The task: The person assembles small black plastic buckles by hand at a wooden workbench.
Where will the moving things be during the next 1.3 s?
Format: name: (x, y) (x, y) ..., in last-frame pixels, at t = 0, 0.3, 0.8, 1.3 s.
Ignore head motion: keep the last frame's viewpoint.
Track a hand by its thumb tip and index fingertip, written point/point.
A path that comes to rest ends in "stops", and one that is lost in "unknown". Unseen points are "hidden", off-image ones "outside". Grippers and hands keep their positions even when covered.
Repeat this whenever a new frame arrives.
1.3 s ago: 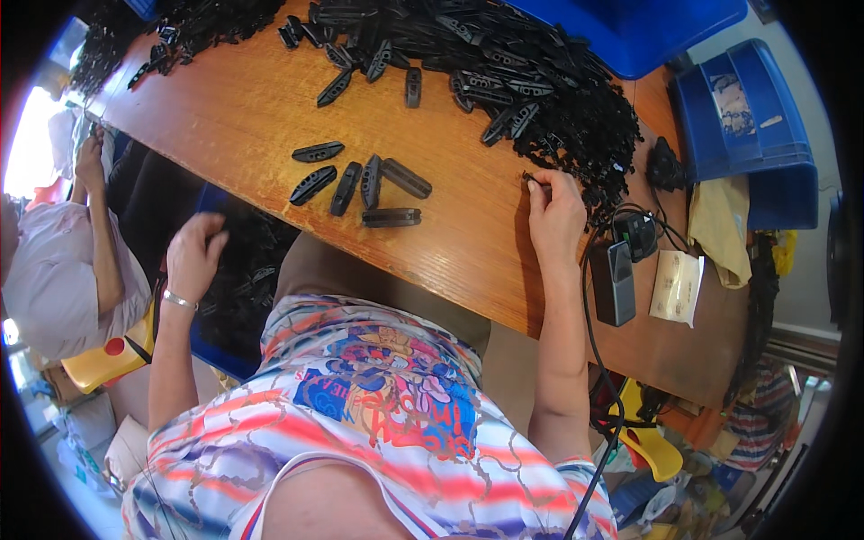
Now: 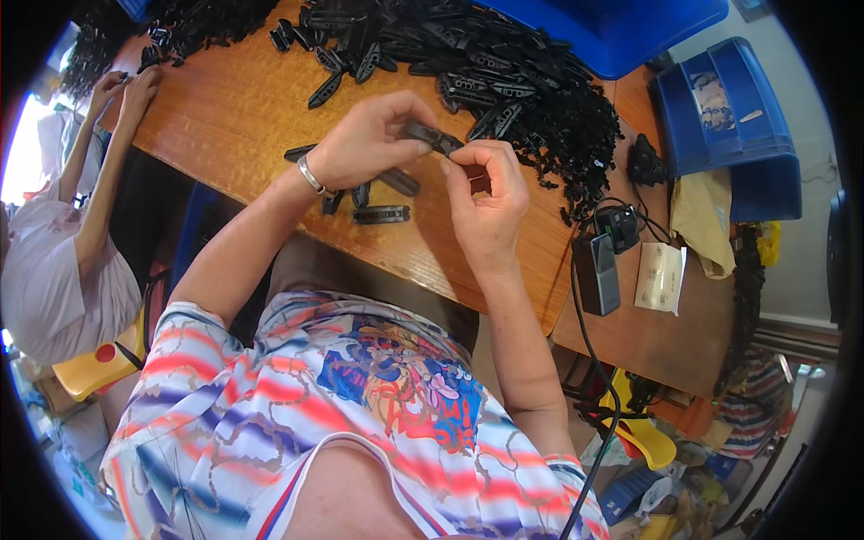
black oblong plastic buckle: (432, 138) (426, 145) (428, 163) (315, 176)
left hand: (425, 151)/(434, 131) (424, 164)/(440, 141) (425, 177)/(433, 160) (302, 163)/(312, 152)
right hand: (447, 165)/(457, 160) (441, 166)/(449, 161) (435, 179)/(447, 166) (380, 202)/(393, 180)

